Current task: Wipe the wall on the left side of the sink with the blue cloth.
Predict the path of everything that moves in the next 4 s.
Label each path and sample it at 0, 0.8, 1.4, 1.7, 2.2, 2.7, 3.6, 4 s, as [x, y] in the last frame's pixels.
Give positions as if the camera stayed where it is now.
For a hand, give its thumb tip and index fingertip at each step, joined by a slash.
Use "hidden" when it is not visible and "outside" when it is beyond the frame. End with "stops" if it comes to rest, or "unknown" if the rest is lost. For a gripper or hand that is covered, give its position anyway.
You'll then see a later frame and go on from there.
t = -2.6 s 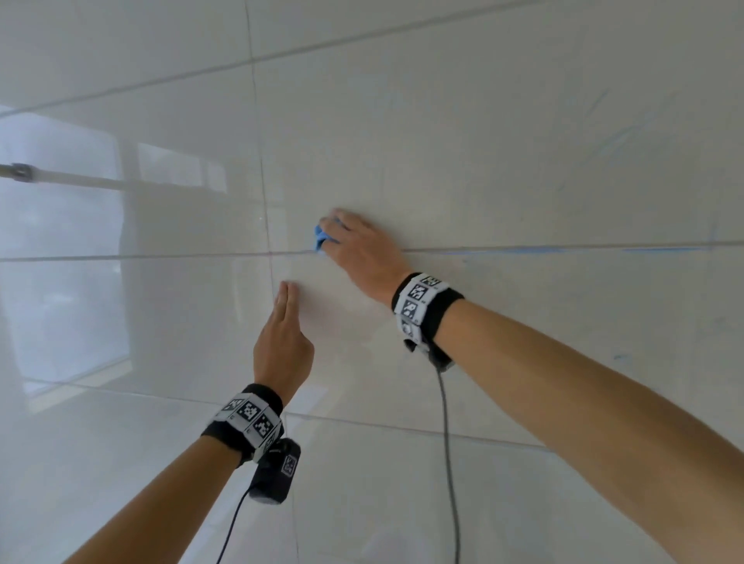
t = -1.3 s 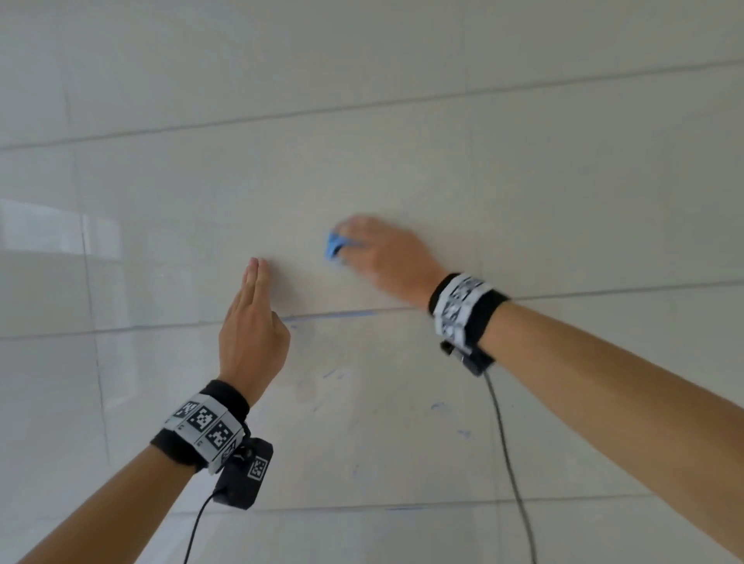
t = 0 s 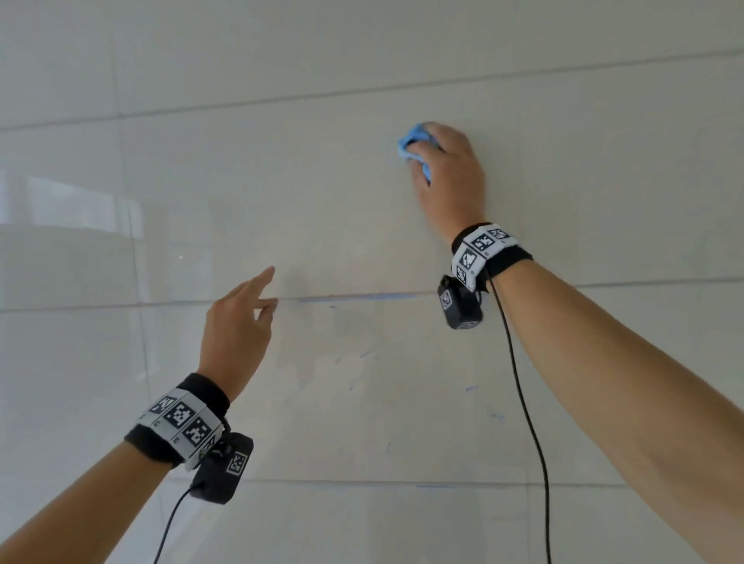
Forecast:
blue cloth: [416, 147] [272, 200] [150, 279] [142, 306] [220, 296] [367, 287] [542, 280] [482, 281]
left hand: [269, 304]/[273, 268] [223, 381]/[162, 325] [191, 385]/[120, 348] [191, 385]/[121, 348] [215, 393]/[153, 348] [343, 388]/[303, 338] [416, 375]/[381, 322] [311, 361]/[271, 322]
right hand: [420, 165]/[405, 153] [279, 211]/[271, 203] [184, 296]/[161, 292] [161, 327]/[155, 328] [239, 308]/[235, 309] [371, 302]/[375, 298] [536, 293]/[541, 294] [482, 295]/[485, 296]

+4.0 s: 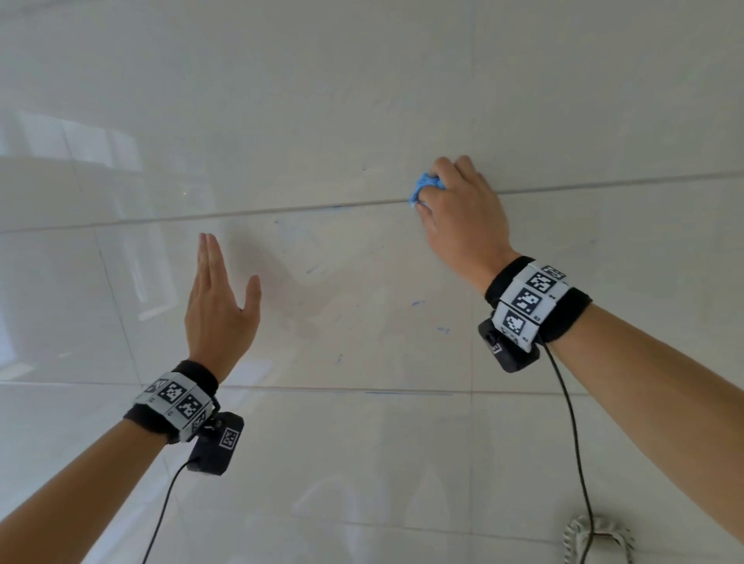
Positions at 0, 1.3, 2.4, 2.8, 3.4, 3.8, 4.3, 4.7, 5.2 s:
blue cloth: [427, 188] [268, 200] [253, 188] [242, 171] [248, 196] [269, 210] [222, 221] [98, 198] [94, 252]
left hand: [253, 276]/[206, 236] [177, 291]/[148, 266] [162, 295]/[150, 262] [146, 307]/[146, 267] [138, 316]/[145, 278] [142, 316]/[145, 279] [140, 318]/[146, 280] [90, 328]/[80, 293] [69, 370]/[70, 324]
right hand: [426, 204]/[431, 205] [271, 206]/[275, 208] [258, 197]/[265, 196] [238, 176]/[252, 185] [236, 188]/[249, 184] [262, 204]/[274, 216] [222, 223]/[224, 223] [104, 200]/[106, 197] [104, 336]/[93, 336]

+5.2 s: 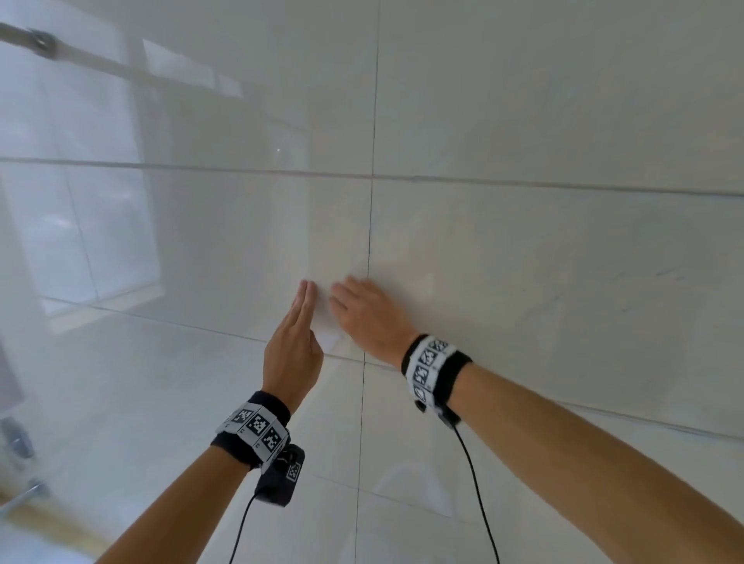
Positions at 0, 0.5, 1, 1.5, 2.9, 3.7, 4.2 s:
blue cloth: [382, 210] [349, 263] [353, 225] [427, 108] [420, 405] [406, 432] [430, 401]
left hand: [302, 336]/[311, 285] [304, 349]/[314, 303] [303, 346]/[311, 299] [311, 339]/[315, 294] [406, 327]/[406, 312] [384, 389]/[395, 394] [430, 338]/[430, 336]
right hand: [349, 305]/[340, 305] [366, 258]/[358, 254] [369, 230]/[363, 223] [415, 84]/[427, 87] [442, 395]/[435, 376] [451, 389]/[445, 399] [432, 378]/[419, 346]

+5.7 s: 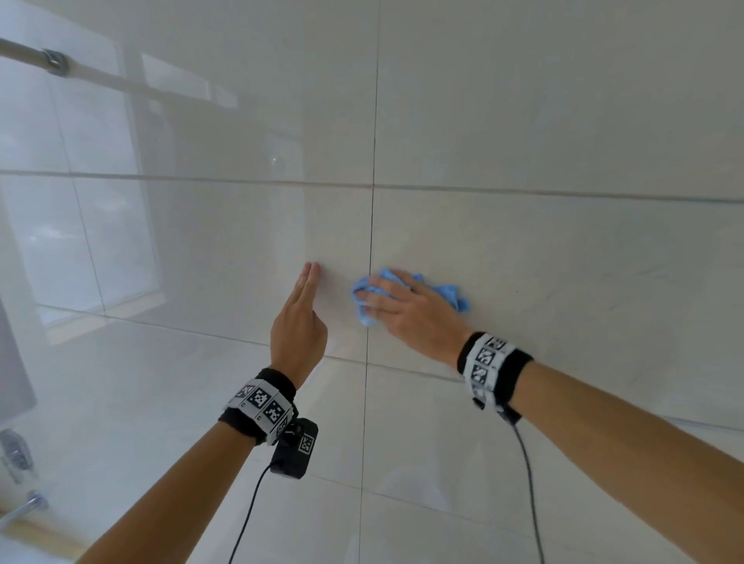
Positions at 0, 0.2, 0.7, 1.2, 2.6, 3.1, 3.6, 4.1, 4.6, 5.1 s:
blue cloth: [393, 295] [501, 150] [467, 382] [615, 205] [708, 239] [647, 249] [594, 315] [567, 406] outside outside
left hand: [303, 319]/[315, 265] [308, 327]/[323, 274] [364, 349]/[379, 296] [431, 330]/[440, 271] [514, 297]/[536, 240] [504, 296]/[537, 245] [487, 308]/[521, 262] [511, 357]/[520, 313] [640, 421]/[635, 368] [665, 334]/[665, 278]
right hand: [376, 325]/[350, 318] [482, 164]/[469, 143] [462, 394]/[436, 381] [594, 223]/[584, 193] [686, 250]/[673, 222] [628, 259]/[608, 242] [576, 328]/[563, 317] [561, 419]/[548, 400] outside outside

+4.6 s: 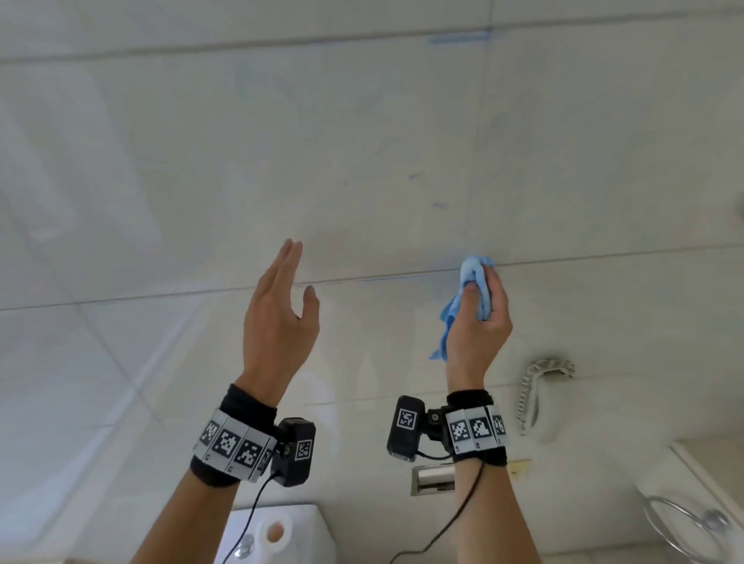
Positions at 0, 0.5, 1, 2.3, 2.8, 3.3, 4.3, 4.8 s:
blue cloth: [467, 295] [577, 50] [465, 70] [387, 65] [401, 64] [343, 282] [573, 76] [407, 265]
left hand: [306, 288]/[295, 241] [319, 201]/[291, 142] [296, 181]/[285, 119] [225, 190]/[234, 126] [224, 205]/[228, 142] [236, 256]/[243, 199] [378, 231]/[319, 149] [361, 234]/[316, 158]
right hand: [472, 286]/[485, 267] [560, 67]/[583, 33] [448, 81]/[444, 47] [380, 77]/[371, 46] [396, 76]/[375, 53] [337, 290]/[315, 281] [565, 90]/[581, 46] [399, 270]/[379, 259]

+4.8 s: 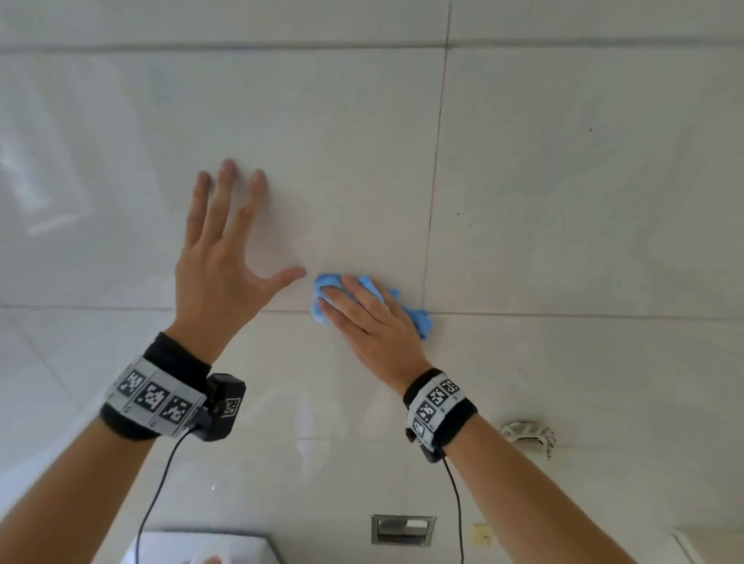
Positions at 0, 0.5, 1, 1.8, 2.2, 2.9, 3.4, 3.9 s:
blue cloth: [358, 302] [509, 207] [481, 251] [384, 331] [228, 331] [378, 290] [198, 358] [172, 276]
left hand: [301, 265]/[247, 178] [306, 269]/[249, 179] [305, 271]/[251, 182] [238, 267]/[213, 214] [77, 288]/[81, 230] [85, 289]/[81, 237] [51, 296]/[83, 246] [59, 313]/outside
right hand: [349, 307]/[325, 293] [498, 217]/[500, 182] [478, 269]/[466, 242] [375, 335]/[364, 318] [220, 338]/[195, 322] [372, 304]/[382, 276] [200, 371]/[160, 350] [171, 286]/[158, 259]

